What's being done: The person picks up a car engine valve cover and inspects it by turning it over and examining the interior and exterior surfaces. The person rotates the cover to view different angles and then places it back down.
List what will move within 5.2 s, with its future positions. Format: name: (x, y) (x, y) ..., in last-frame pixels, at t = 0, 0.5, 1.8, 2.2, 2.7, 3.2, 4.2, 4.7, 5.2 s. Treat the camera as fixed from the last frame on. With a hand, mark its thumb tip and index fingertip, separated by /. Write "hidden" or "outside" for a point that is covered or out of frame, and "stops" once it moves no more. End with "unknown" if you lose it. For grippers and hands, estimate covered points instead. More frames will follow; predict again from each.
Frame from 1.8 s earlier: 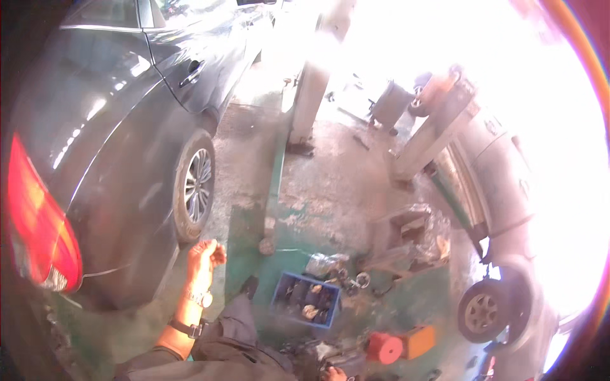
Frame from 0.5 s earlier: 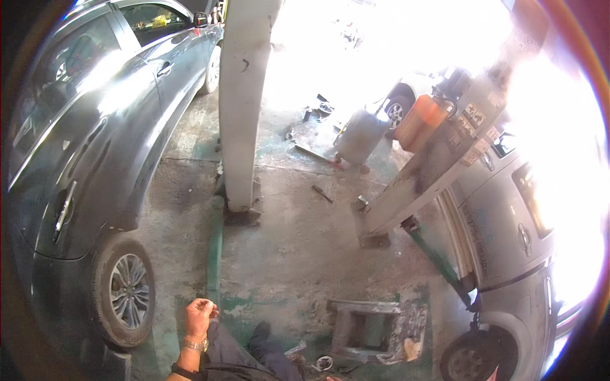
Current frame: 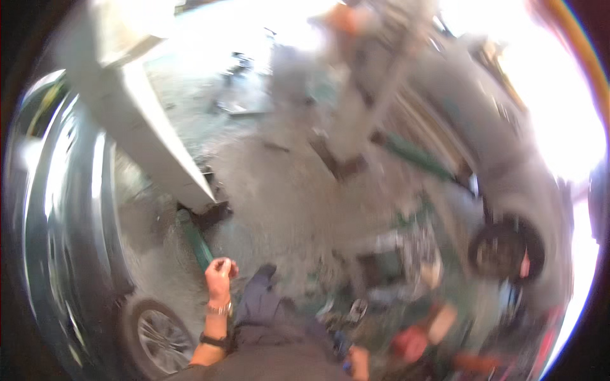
left hand: (227, 262)/(229, 263) (283, 201)/(282, 204) (382, 220)/(380, 221) (386, 231)/(383, 232) (387, 260)/(385, 261) (386, 288)/(383, 288) (414, 269)/(412, 270) (411, 260)/(409, 261) (446, 308)/(444, 308)
right hand: (343, 350)/(346, 350) (262, 360)/(260, 362) (230, 306)/(228, 303) (237, 311)/(236, 308) (231, 318)/(229, 316) (220, 320)/(220, 318) (259, 338)/(258, 336) (282, 357)/(281, 353) outside

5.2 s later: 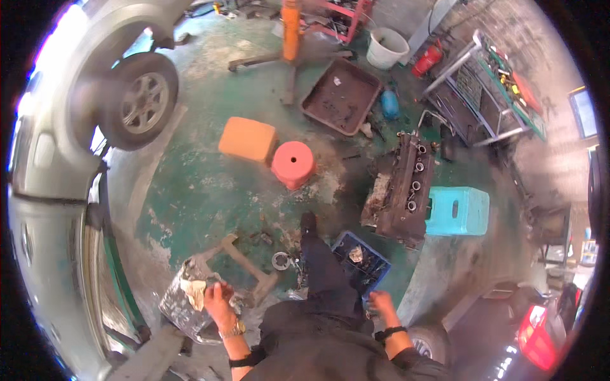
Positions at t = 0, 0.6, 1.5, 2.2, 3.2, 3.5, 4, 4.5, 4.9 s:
small metal bolt: hidden hidden hidden hidden hidden hidden (417, 187) (417, 164) (415, 167)
left hand: (216, 284)/(219, 284) (231, 155)/(234, 157) (371, 127)/(366, 130) (396, 144)/(392, 138) (400, 159)/(413, 144) (399, 159)/(413, 144) (401, 161)/(413, 145) (402, 163)/(413, 147) (403, 165)/(412, 149)
right hand: (371, 293)/(370, 295) (374, 273)/(372, 275) (326, 286)/(321, 285) (395, 228)/(394, 232) (400, 205)/(404, 203) (404, 203)/(410, 203) (417, 188)/(420, 190) (416, 167)/(420, 167) (413, 168)/(417, 169)

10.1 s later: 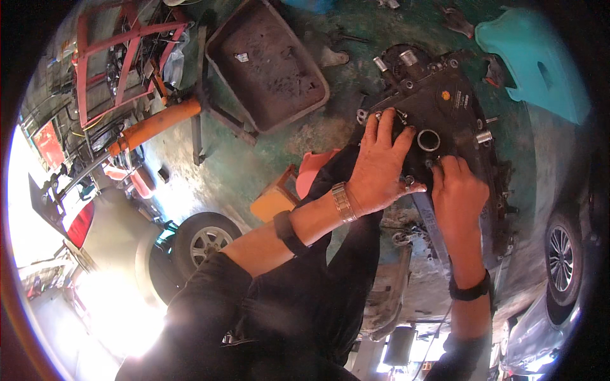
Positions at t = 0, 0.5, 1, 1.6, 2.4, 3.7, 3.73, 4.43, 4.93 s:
dark engine valve cover with engine block: (457, 154) (457, 154) (457, 154) (452, 193) (449, 187) (444, 189) stops
left hand: (418, 185)/(412, 126) (412, 182)/(409, 124) (405, 173)/(402, 117) (415, 165)/(423, 148) (406, 145)/(412, 136) (411, 145)/(410, 137) (411, 143)/(408, 136) (413, 142)/(410, 135) (409, 139)/(409, 132)
right hand: (438, 168)/(446, 170) (465, 204)/(478, 194) (475, 271)/(487, 269) (460, 251)/(484, 259) (457, 251)/(483, 258) (442, 257)/(466, 260) stops

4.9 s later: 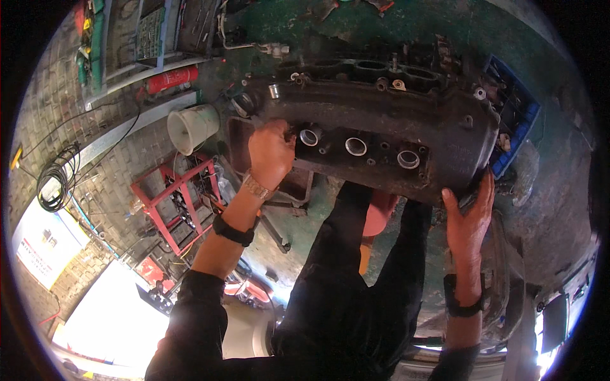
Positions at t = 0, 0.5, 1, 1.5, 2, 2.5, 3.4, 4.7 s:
left hand: (292, 136)/(286, 132) (293, 136)/(283, 135) (292, 135)/(283, 132) (293, 135)/(285, 133) (293, 137)/(287, 134) (293, 138)/(286, 134) (289, 151)/(278, 142) (299, 136)/(292, 133)

